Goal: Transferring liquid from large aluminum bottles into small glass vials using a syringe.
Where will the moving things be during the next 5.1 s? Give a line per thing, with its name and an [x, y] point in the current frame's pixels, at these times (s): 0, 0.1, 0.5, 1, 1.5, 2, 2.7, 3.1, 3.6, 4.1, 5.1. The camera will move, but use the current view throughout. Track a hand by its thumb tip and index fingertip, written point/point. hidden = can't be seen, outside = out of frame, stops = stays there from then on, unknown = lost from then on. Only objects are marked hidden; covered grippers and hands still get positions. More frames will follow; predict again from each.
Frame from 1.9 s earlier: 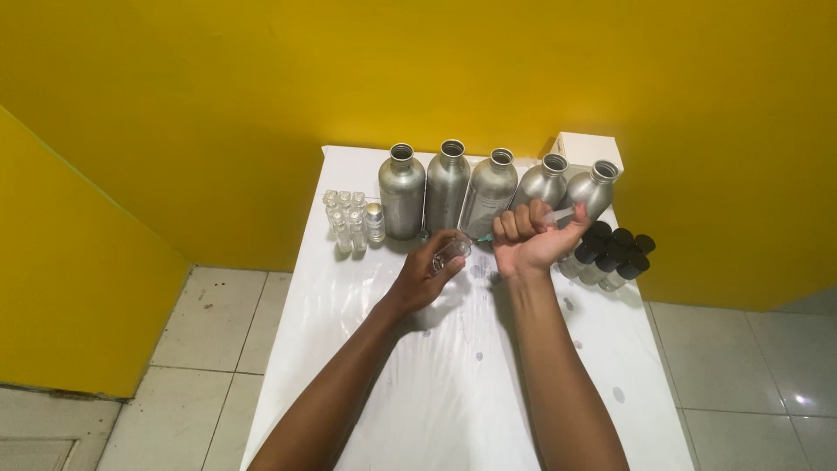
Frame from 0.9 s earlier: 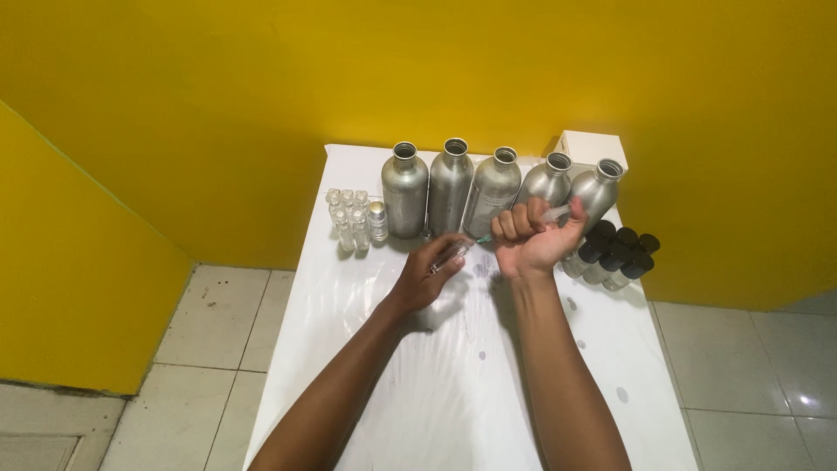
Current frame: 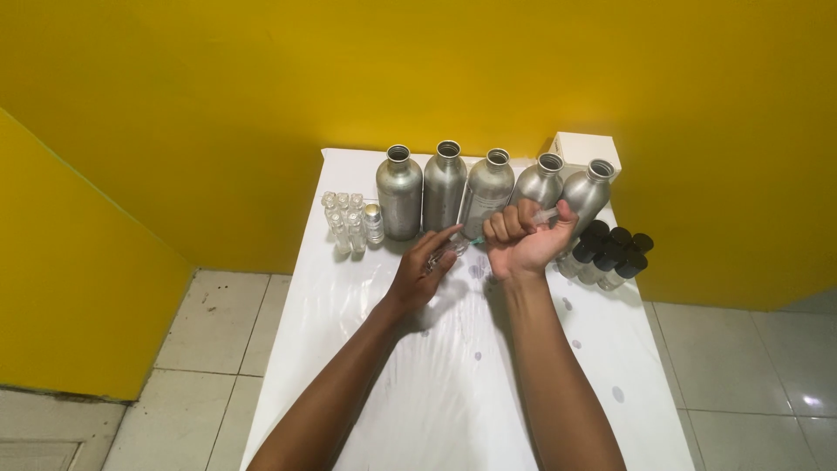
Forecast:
small clear glass bottle: [445, 254] [446, 256] [445, 257] [448, 254] [439, 254] [431, 245] stops
plastic syringe with green needle hub: [522, 226] [521, 225] [521, 225] [520, 225] [535, 215] [698, 111] [628, 135] [626, 136] [622, 134] [625, 135] [574, 197]
left hand: [455, 254]/[464, 231] [460, 261]/[465, 237] [461, 263]/[462, 242] [456, 256]/[464, 246] [458, 265]/[453, 243] [429, 230]/[446, 231] [406, 224]/[441, 231] [405, 224]/[440, 231] [405, 224]/[440, 233] [408, 224]/[442, 233] [445, 247]/[450, 240]
right hand: [569, 203]/[539, 232] [568, 204]/[538, 231] [573, 203]/[539, 230] [571, 202]/[539, 229] [599, 189]/[555, 213] [762, 79]/[737, 72] [648, 109]/[629, 115] [654, 99]/[636, 107] [645, 89]/[626, 108] [651, 93]/[632, 107] [652, 191]/[591, 203]

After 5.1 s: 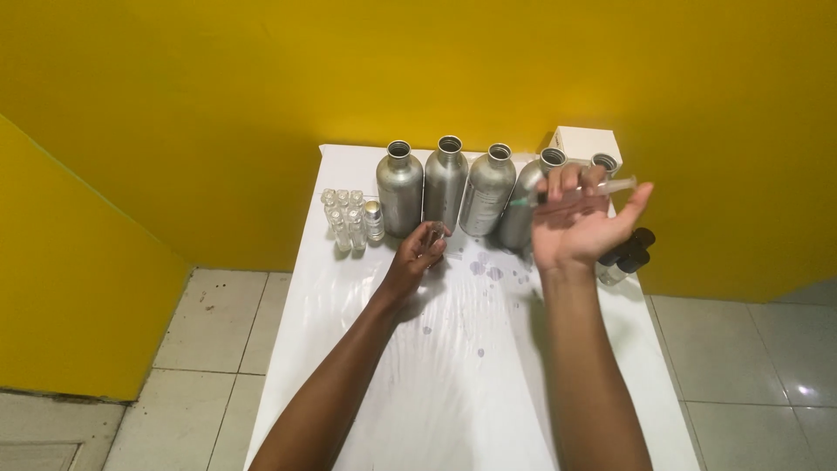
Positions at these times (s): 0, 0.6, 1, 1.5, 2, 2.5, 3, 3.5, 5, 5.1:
small clear glass bottle: [433, 239] [443, 255] [442, 258] [439, 258] [440, 259] [445, 260] [441, 260] [442, 261] [449, 259] [453, 255]
plastic syringe with green needle hub: [575, 194] [540, 223] [539, 224] [535, 228] [531, 228] [527, 229] stops
left hand: [445, 244]/[451, 237] [462, 261]/[458, 255] [463, 266]/[459, 251] [466, 270]/[455, 248] [466, 261]/[460, 244] [467, 266]/[464, 244] [469, 269]/[457, 252] [464, 263]/[459, 246] [447, 249]/[466, 252] [447, 251]/[467, 252]
right hand: [653, 188]/[592, 200] [600, 207]/[558, 231] [598, 209]/[556, 231] [591, 212]/[553, 235] [591, 211]/[548, 236] [580, 208]/[547, 236] [579, 207]/[544, 235] [583, 210]/[545, 236] [571, 208]/[543, 233] [569, 209]/[543, 233]

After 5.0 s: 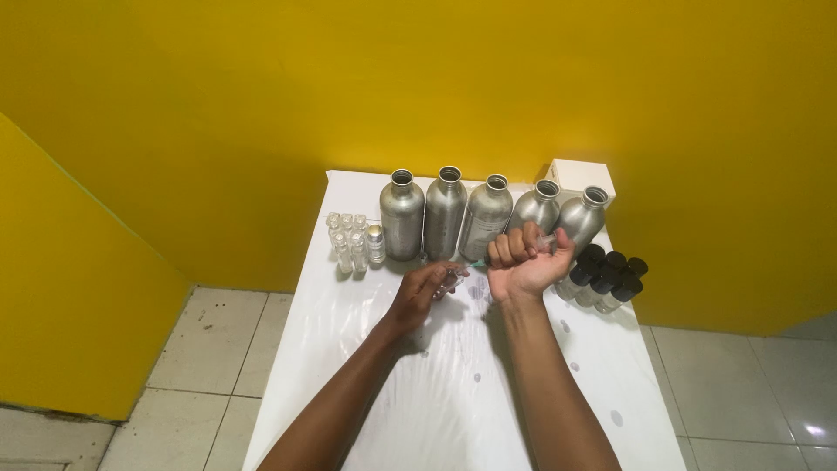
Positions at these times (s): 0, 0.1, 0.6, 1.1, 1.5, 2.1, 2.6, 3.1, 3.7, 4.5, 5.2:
small clear glass bottle: [449, 279] [452, 275] [449, 274] [430, 271] [430, 275] [431, 274] [429, 271] [434, 275] [434, 277] [434, 282] [436, 275]
plastic syringe with green needle hub: [519, 250] [520, 250] [533, 241] [696, 155] [680, 135] [616, 169] [606, 169] [615, 173] [616, 172] [622, 163] [564, 245]
left hand: [446, 269]/[465, 273] [446, 271]/[466, 273] [444, 269]/[464, 272] [407, 250]/[447, 265] [412, 251]/[449, 272] [407, 244]/[445, 271] [410, 242]/[443, 272] [423, 250]/[447, 280] [426, 253]/[447, 283] [432, 263]/[449, 283] [456, 279]/[441, 260]
right hand: [566, 232]/[540, 255] [565, 233]/[540, 256] [585, 227]/[549, 243] [751, 134]/[720, 119] [719, 98]/[689, 104] [642, 140]/[618, 140] [626, 142]/[609, 143] [642, 139]/[626, 145] [643, 134]/[623, 145] [656, 118]/[633, 133] [634, 235]/[575, 256]

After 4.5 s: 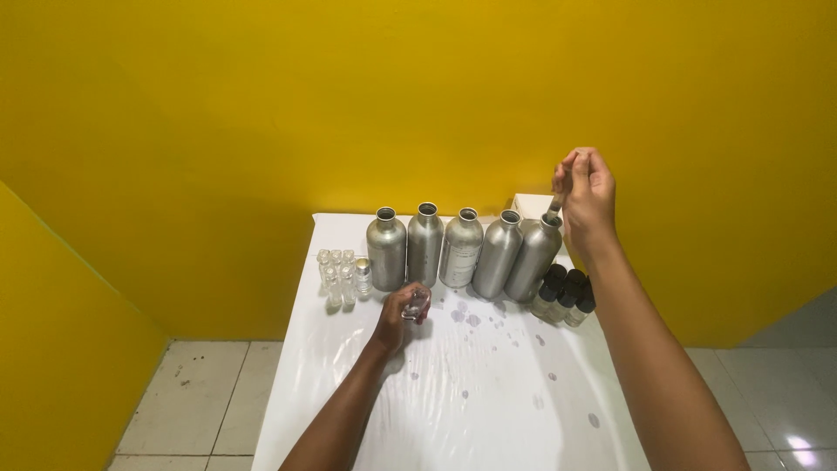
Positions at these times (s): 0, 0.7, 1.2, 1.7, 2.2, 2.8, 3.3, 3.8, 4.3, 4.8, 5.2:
plastic syringe with green needle hub: [564, 187] [525, 260] [505, 268] [500, 267] [494, 271] stops
left hand: [412, 287]/[430, 305] [435, 300]/[421, 284] [440, 305]/[424, 287] [441, 304]/[424, 288] [441, 304]/[442, 290] [444, 310]/[432, 294] [441, 303]/[443, 292] [433, 297]/[437, 288] [446, 312]/[429, 290] [441, 308]/[442, 285] [445, 312]/[445, 285]
right hand: [585, 150]/[569, 163] [581, 247]/[535, 269] [555, 251]/[518, 275] [548, 249]/[515, 274] [538, 253]/[511, 278] [534, 254]/[509, 279] [537, 254]/[513, 278] [533, 254]/[513, 276] stops

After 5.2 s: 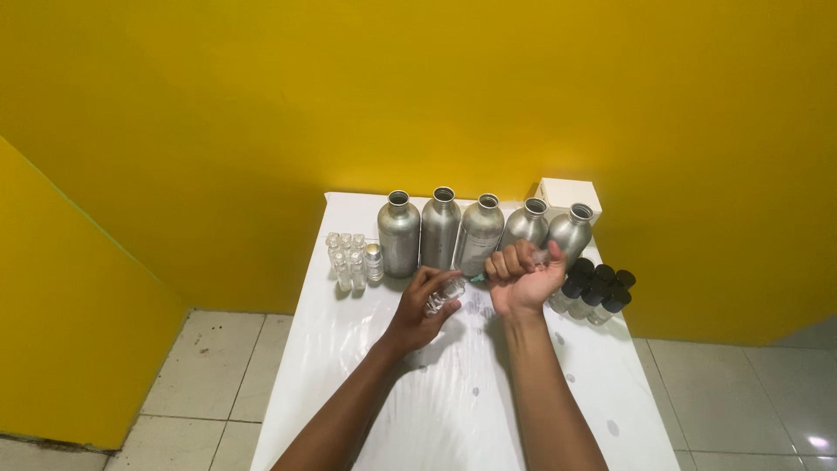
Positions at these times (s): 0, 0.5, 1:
small clear glass bottle: [445, 293] [425, 283] [424, 287]
plastic syringe with green needle hub: [515, 266] [637, 197] [626, 155]
left hand: [462, 303]/[463, 275] [409, 261]/[437, 271] [414, 265]/[435, 286]
right hand: [558, 244]/[536, 269] [679, 185]/[655, 167] [655, 123]/[634, 122]

